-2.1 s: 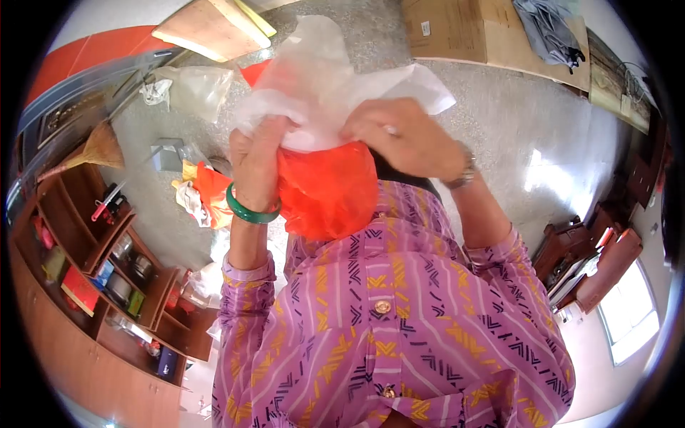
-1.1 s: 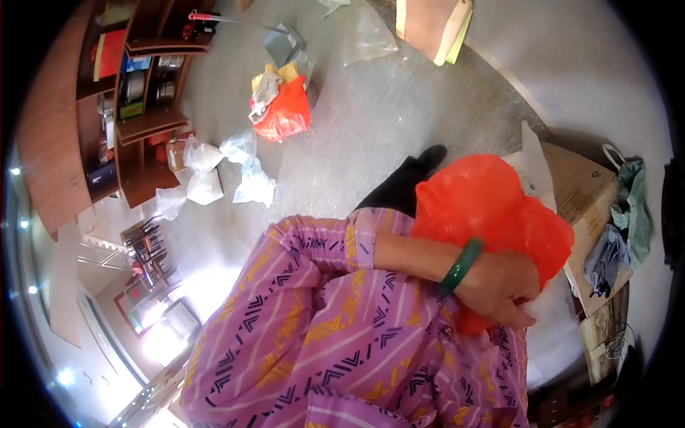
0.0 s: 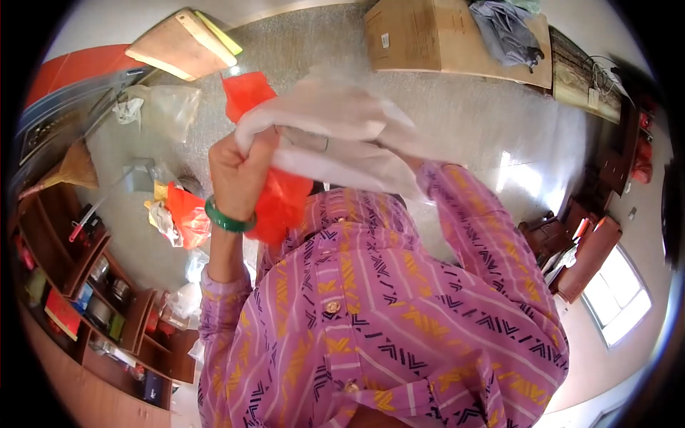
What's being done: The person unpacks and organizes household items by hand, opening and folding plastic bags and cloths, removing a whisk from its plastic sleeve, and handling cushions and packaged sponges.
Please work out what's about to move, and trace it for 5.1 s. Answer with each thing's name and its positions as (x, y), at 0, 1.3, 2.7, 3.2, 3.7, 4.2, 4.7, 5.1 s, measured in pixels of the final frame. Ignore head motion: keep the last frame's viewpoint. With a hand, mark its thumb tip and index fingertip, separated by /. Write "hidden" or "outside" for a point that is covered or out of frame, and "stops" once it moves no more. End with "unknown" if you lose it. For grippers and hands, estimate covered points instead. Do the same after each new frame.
translucent white plastic bag: (330, 131) (296, 90) (357, 57) (313, 74) (238, 117) (186, 247) (190, 293) (182, 307)
red plastic bag: (273, 187) (260, 164) (320, 161) (270, 189) (238, 252) (219, 307) (238, 315) (210, 331)
bundle of white plastic rolls: hidden (446, 49) (470, 36) stops
left hand: (271, 132)/(280, 131) (258, 104)/(251, 122) (251, 81)/(256, 70) (224, 126)/(226, 122) (234, 220)/(213, 214) (191, 302)/(189, 300) (221, 325)/(222, 323) (207, 346)/(206, 342)
right hand: (339, 132)/(327, 125) (491, 53)/(483, 49) (447, 30)/(456, 20) outside (215, 129)/(202, 123) (161, 146)/(161, 135) (181, 272)/(184, 268) (181, 283)/(188, 278)

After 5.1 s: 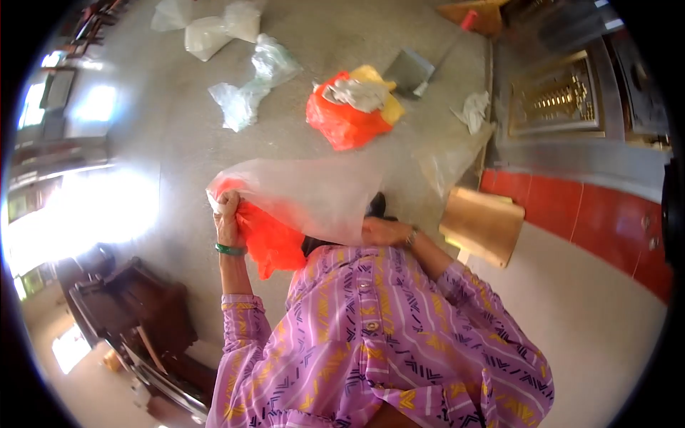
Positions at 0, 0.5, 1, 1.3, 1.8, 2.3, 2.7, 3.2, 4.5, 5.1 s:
translucent white plastic bag: (312, 195) (303, 25) outside outside outside outside outside (339, 47) (419, 412) (407, 408)
red plastic bag: (270, 235) (241, 77) (218, 35) outside outside outside outside (299, 27) (422, 411) (420, 407)
left hand: (232, 194)/(236, 189) (226, 46)/(232, 44) (207, 21)/(214, 18) outside outside outside outside outside (427, 288)/(424, 283) (404, 284)/(398, 278)
right hand: (352, 236)/(348, 237) (390, 33)/(384, 33) outside outside outside outside outside (408, 48)/(448, 31) (402, 425)/(403, 425) (413, 415)/(411, 421)

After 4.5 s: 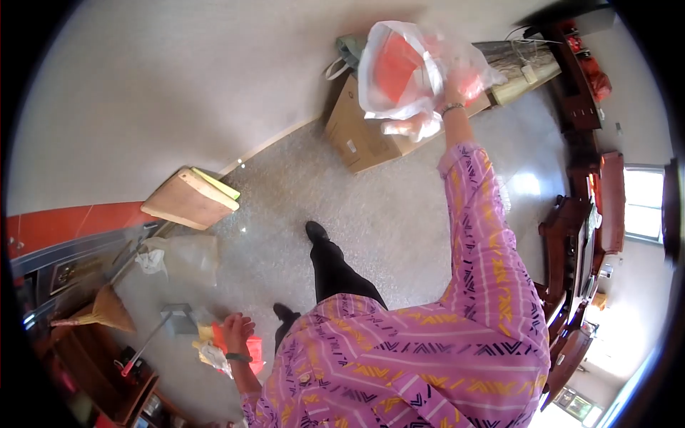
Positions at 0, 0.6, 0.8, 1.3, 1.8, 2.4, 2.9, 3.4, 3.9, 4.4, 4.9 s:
translucent white plastic bag: (417, 70) (432, 96) (432, 92) (413, 92) hidden hidden hidden hidden hidden hidden (433, 98)
red plastic bag: (412, 66) (416, 78) (416, 72) (402, 94) hidden hidden hidden hidden hidden hidden (398, 86)
grey-white cloth: (215, 356) (215, 356) (215, 356) (215, 356) (215, 356) (216, 356) (236, 380) (270, 392) (252, 379) (251, 374) (240, 379)
red plastic bag: (244, 348) (244, 348) (244, 348) (244, 348) (244, 348) (244, 348) (234, 342) (245, 346) (237, 359) (243, 356) (236, 365)
folded yellow cloth: (204, 337) (204, 337) (204, 337) (204, 337) (204, 337) (204, 337) (204, 337) (204, 337) (204, 337) (218, 349) (216, 356)
left hand: (235, 316)/(237, 315) (254, 328)/(257, 329) (261, 346)/(264, 346) (278, 371)/(280, 370) (281, 397)/(284, 395) (218, 371)/(207, 374) (228, 401)/(227, 394) (261, 401)/(258, 398) (227, 374)/(227, 370) (230, 376)/(233, 376) (220, 382)/(225, 384)
right hand: (452, 80)/(453, 75) (424, 84)/(437, 75) (431, 81)/(439, 77) (355, 95)/(360, 88) (207, 319)/(207, 314) (208, 348)/(211, 345) (216, 353)/(219, 348) (226, 348)/(220, 342) (226, 371)/(225, 370) (203, 343)/(195, 339) (209, 358)/(208, 353)

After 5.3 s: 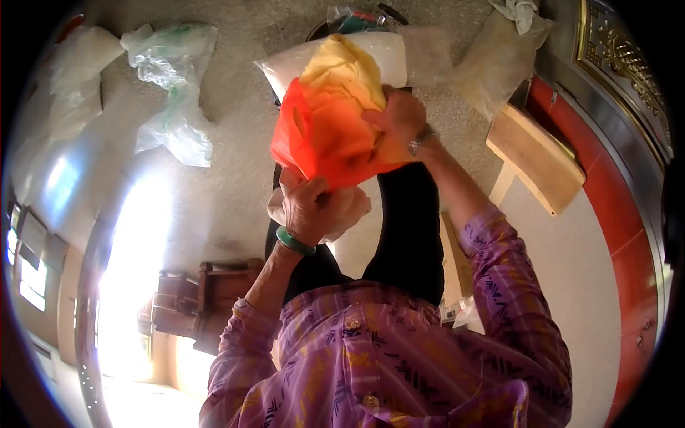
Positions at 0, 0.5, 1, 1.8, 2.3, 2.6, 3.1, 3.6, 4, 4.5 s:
grey-white cloth: (332, 209) hidden hidden hidden (415, 249) (435, 254) (450, 245) hidden hidden hidden
red plastic bag: (326, 139) (407, 178) (404, 284) (479, 287) (419, 288) (443, 279) (484, 255) (491, 316) (510, 304) (488, 304)
folded yellow cloth: (348, 88) (492, 205) (454, 258) (470, 358) (471, 353) (464, 343) (481, 359) (483, 340) (476, 344) (449, 343)
left hand: (343, 192)/(330, 196) (418, 285)/(401, 286) (401, 367)/(395, 370) (452, 318)/(460, 311) (448, 282)/(450, 273) (475, 287)/(477, 279) (481, 275)/(480, 269) (482, 322)/(478, 319) (470, 326)/(466, 324) (467, 310)/(461, 309)
right hand: (367, 111)/(378, 99) (496, 249)/(508, 226) (445, 281)/(470, 264) (455, 377)/(465, 377) (464, 385)/(473, 378) (469, 361)/(472, 355) (466, 370)/(467, 372) (453, 361)/(471, 358) (473, 356)/(469, 345) (440, 361)/(442, 357)

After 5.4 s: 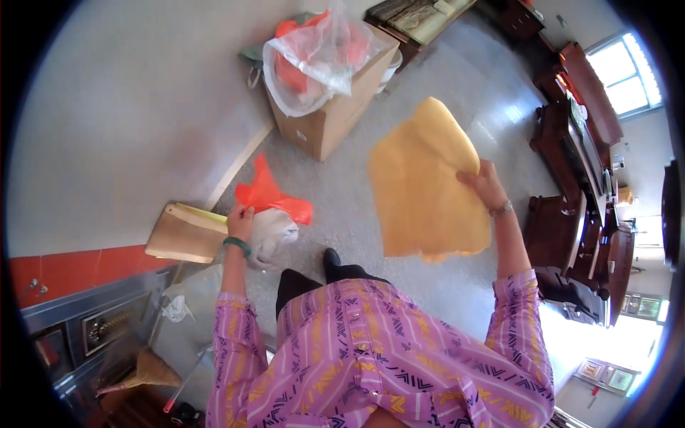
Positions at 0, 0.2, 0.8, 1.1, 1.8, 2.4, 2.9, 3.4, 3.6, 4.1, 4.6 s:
grey-white cloth: (272, 235) (251, 241) (247, 193) (215, 152) (290, 8) (215, 40) (290, 155) (290, 217) (293, 244) (315, 271) (306, 278)
red plastic bag: (270, 196) (253, 176) (216, 152) (192, 88) outside outside (257, 2) (210, 208) (216, 247) (245, 273) (261, 240)
folded yellow cloth: (428, 184) (435, 146) outside (336, 30) (344, 27) stops
left hand: (252, 208)/(246, 217) (231, 216)/(227, 224) (215, 185)/(216, 193) (177, 141)/(181, 145) outside (168, 19)/(176, 20) (253, 131)/(249, 133) (249, 224)/(250, 223) (256, 253)/(261, 254) (280, 303)/(278, 299) (265, 306)/(266, 302)
right hand: (462, 175)/(459, 170) (467, 121)/(464, 117) outside (313, 46)/(319, 36) outside outside (241, 42)/(237, 46) (239, 143)/(238, 151) (233, 149)/(233, 154) (221, 206)/(217, 209) (244, 196)/(240, 194)

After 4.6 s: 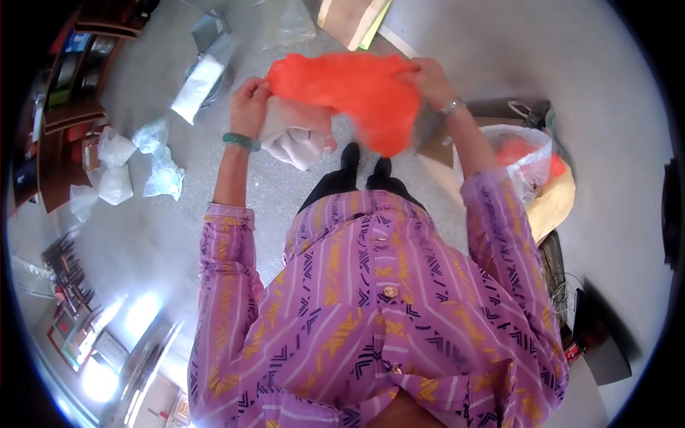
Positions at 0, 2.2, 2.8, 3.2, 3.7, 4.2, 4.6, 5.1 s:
grey-white cloth: (298, 134) (328, 103) (370, 97) (305, 149) (228, 156) (188, 153) (165, 148) (171, 158)
red plastic bag: (351, 91) (512, 130) (561, 190) (559, 182) (571, 183) (571, 183) (571, 183) hidden
left hand: (268, 87)/(273, 88) (287, 70)/(298, 59) (327, 76)/(331, 65) (264, 144)/(266, 131) (199, 170)/(204, 156) (156, 164)/(167, 152) (149, 148)/(151, 154) (163, 159)/(164, 161)
right hand: (398, 76)/(400, 71) (584, 179)/(585, 177) (560, 186)/(568, 186) (551, 172)/(556, 167) (489, 97)/(489, 98) (262, 90)/(269, 88) (240, 58)/(243, 57) (214, 74)/(223, 70)

